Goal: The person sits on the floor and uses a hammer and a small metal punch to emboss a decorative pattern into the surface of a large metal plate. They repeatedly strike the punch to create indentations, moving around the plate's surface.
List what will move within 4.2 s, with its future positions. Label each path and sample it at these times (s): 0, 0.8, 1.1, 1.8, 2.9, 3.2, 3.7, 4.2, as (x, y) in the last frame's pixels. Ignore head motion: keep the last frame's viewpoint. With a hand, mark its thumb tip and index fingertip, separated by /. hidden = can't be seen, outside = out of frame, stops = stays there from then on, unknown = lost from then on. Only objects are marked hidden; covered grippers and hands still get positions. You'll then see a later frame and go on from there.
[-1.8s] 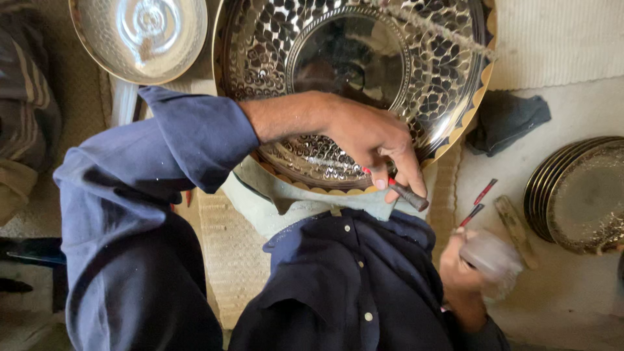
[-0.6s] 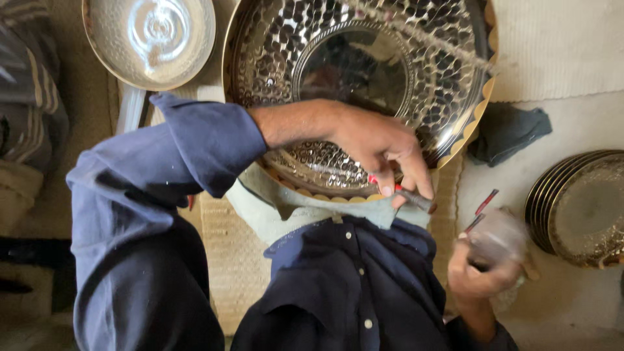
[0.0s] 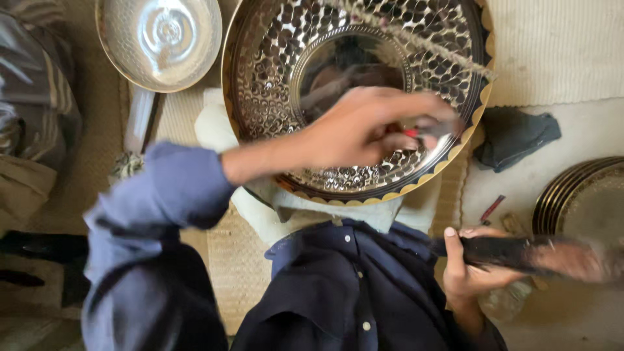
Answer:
metal punch with red band: (427, 131) (343, 123) (341, 121) hidden hidden (345, 132) (348, 134) (339, 123)
dark wooden mallet: (531, 255) (529, 127) (483, 102) (427, 111) (419, 111) (432, 88) (426, 94) (440, 88)
left hand: (410, 143)/(448, 113) (361, 141)/(347, 111) (356, 139)/(343, 111) (357, 146)/(339, 121) (353, 143)/(348, 124) (354, 146)/(344, 125) (355, 145)/(348, 131) (357, 138)/(334, 108)
right hand: (453, 226)/(515, 230) (496, 167)/(562, 127) (534, 134)/(577, 75) (525, 124)/(463, 88) (520, 110)/(448, 80) (527, 117)/(465, 53) (536, 112)/(465, 68) (533, 107)/(474, 56)

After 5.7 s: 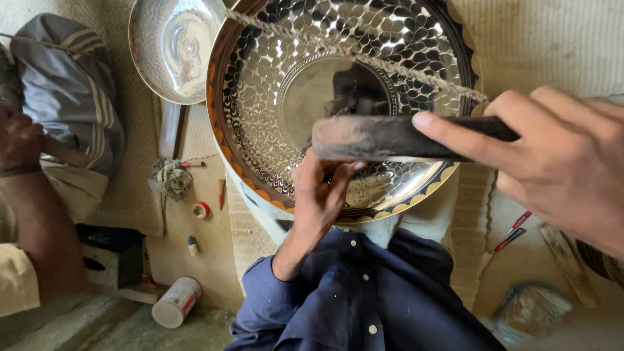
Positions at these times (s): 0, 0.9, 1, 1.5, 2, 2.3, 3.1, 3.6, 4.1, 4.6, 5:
metal punch with red band: hidden hidden (350, 152) (351, 158) (327, 157) (402, 166) (410, 190) (411, 184) stops
dark wooden mallet: (411, 138) (425, 138) (427, 125) (430, 137) (543, 165) (527, 214) (502, 202) (491, 192) (532, 181) (586, 163) (592, 163)
left hand: (353, 160)/(346, 147) (348, 163)/(348, 149) (348, 165)/(351, 148) (352, 162)/(353, 145) (341, 167)/(335, 148) (394, 184)/(412, 148) (383, 186)/(433, 188) (392, 187)/(431, 174) (397, 188)/(433, 171) (399, 188)/(431, 170) (393, 186)/(429, 173)
right hand: (493, 144)/(432, 115) (516, 148)/(455, 104) (521, 147)/(463, 102) (524, 154)/(466, 109) (470, 178)/(510, 149) (445, 207)/(495, 185) (500, 230)/(537, 219) (508, 224)/(563, 199) (512, 211)/(542, 185) (528, 209)/(553, 171) (527, 207)/(570, 164)

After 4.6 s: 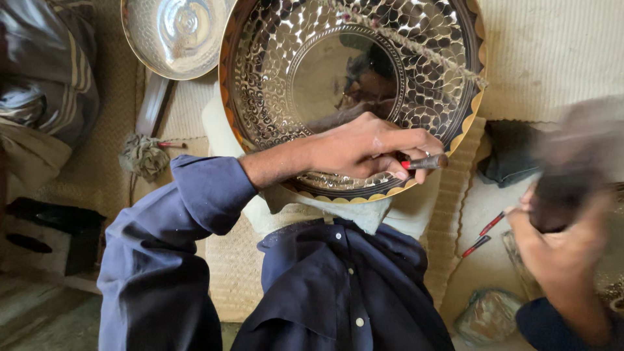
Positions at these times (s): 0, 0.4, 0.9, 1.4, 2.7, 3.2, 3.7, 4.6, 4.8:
metal punch with red band: (421, 163) (421, 166) (418, 168) (421, 171) (412, 148) (412, 144) (411, 138) (414, 141) (414, 143)
dark wooden mallet: (575, 166) (579, 168) (494, 181) (532, 178) (607, 193) (492, 149) (532, 119) (537, 112) (541, 106)
left hand: (403, 171)/(442, 151) (396, 170)/(440, 154) (385, 165)/(439, 155) (390, 172)/(447, 158) (403, 164)/(428, 134) (406, 162)/(429, 129) (403, 155)/(423, 118) (404, 157)/(428, 119) (403, 158)/(429, 122)
right hand: (516, 209)/(546, 171) (514, 208)/(560, 168) (518, 210)/(550, 172) (506, 207)/(546, 170) (530, 188)/(556, 184) (518, 190)/(537, 135) (518, 178)/(555, 114) (535, 178)/(539, 111) (530, 178)/(539, 114)

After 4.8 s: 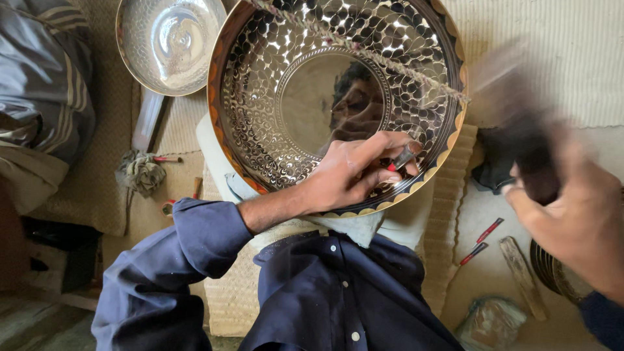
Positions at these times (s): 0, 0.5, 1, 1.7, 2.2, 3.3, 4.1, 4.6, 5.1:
metal punch with red band: (400, 160) (401, 162) (396, 155) (393, 154) (387, 149) (389, 150) (392, 151) (333, 135) (377, 156)
dark wooden mallet: (520, 122) (477, 149) (509, 129) (460, 136) (550, 68) (466, 113) (476, 107) (454, 337) (488, 324)
left hand: (390, 174)/(412, 141) (391, 175)/(412, 141) (392, 171)/(408, 139) (393, 169)/(396, 139) (392, 168)/(389, 130) (386, 166)/(387, 126) (383, 167)/(394, 129) (347, 149)/(330, 112) (381, 174)/(391, 136)
right hand: (514, 191)/(518, 130) (514, 183)/(529, 123) (514, 182)/(534, 115) (533, 171)/(514, 114) (517, 156)/(533, 84) (525, 167)/(492, 98) (527, 165)/(486, 103) (501, 290)/(586, 240) (515, 251)/outside

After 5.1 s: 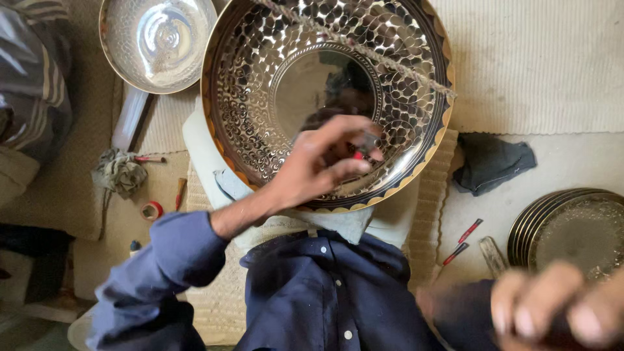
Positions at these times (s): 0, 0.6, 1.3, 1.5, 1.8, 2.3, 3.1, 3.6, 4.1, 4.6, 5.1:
metal punch with red band: (363, 148) (401, 185) (405, 190) (405, 193) (408, 184) (410, 181) (406, 182) (408, 184) (411, 162) (403, 175) (402, 163)
dark wooden mallet: (468, 310) (522, 229) (478, 211) (475, 212) (482, 201) (505, 191) (491, 189) (567, 180) (532, 195) (545, 190) (564, 152)
left hand: (367, 166)/(376, 127) (387, 197)/(420, 176) (392, 202)/(430, 184) (390, 205)/(428, 182) (394, 201)/(424, 172) (396, 198)/(428, 172) (397, 198)/(428, 173) (396, 199)/(428, 176) (402, 179)/(425, 152) (393, 190)/(421, 164) (392, 184)/(414, 149)
right hand: (492, 239)/(593, 241) (443, 242)/(489, 233) (494, 254)/(525, 237) (502, 240)/(528, 220) (501, 235)/(540, 209) (509, 228)/(539, 182) (514, 226)/(535, 188) (514, 225)/(543, 181) (468, 212)/(525, 185) (476, 214)/(537, 189) (500, 204)/(537, 184)

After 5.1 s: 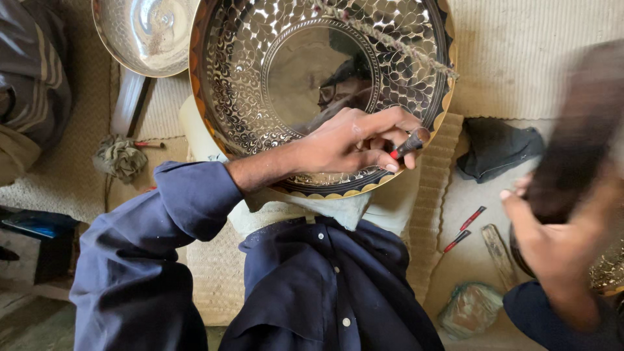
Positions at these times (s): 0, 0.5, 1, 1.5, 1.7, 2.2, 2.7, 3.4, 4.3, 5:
metal punch with red band: (406, 147) (406, 148) (408, 147) (407, 149) (406, 150) (407, 143) (405, 134) (404, 131) (401, 136) (391, 120)
dark wooden mallet: (580, 137) (499, 142) (568, 107) (479, 144) (478, 145) (596, 155) (579, 153) (549, 82) (469, 124) (541, 126)
left hand: (394, 169)/(419, 132) (398, 167)/(423, 134) (398, 169)/(423, 130) (401, 171)/(416, 140) (401, 169)/(408, 141) (399, 160)/(419, 126) (395, 152)/(414, 109) (393, 151)/(410, 111) (392, 148)/(397, 123) (396, 135)/(396, 110)
right hand: (508, 192)/(548, 171) (505, 192)/(543, 128) (523, 184)/(545, 135) (525, 181)/(537, 136) (519, 184)/(534, 122) (542, 166)/(558, 167) (520, 161)/(535, 168) (521, 158)/(536, 98) (526, 162)/(524, 113) (474, 166)/(516, 146)

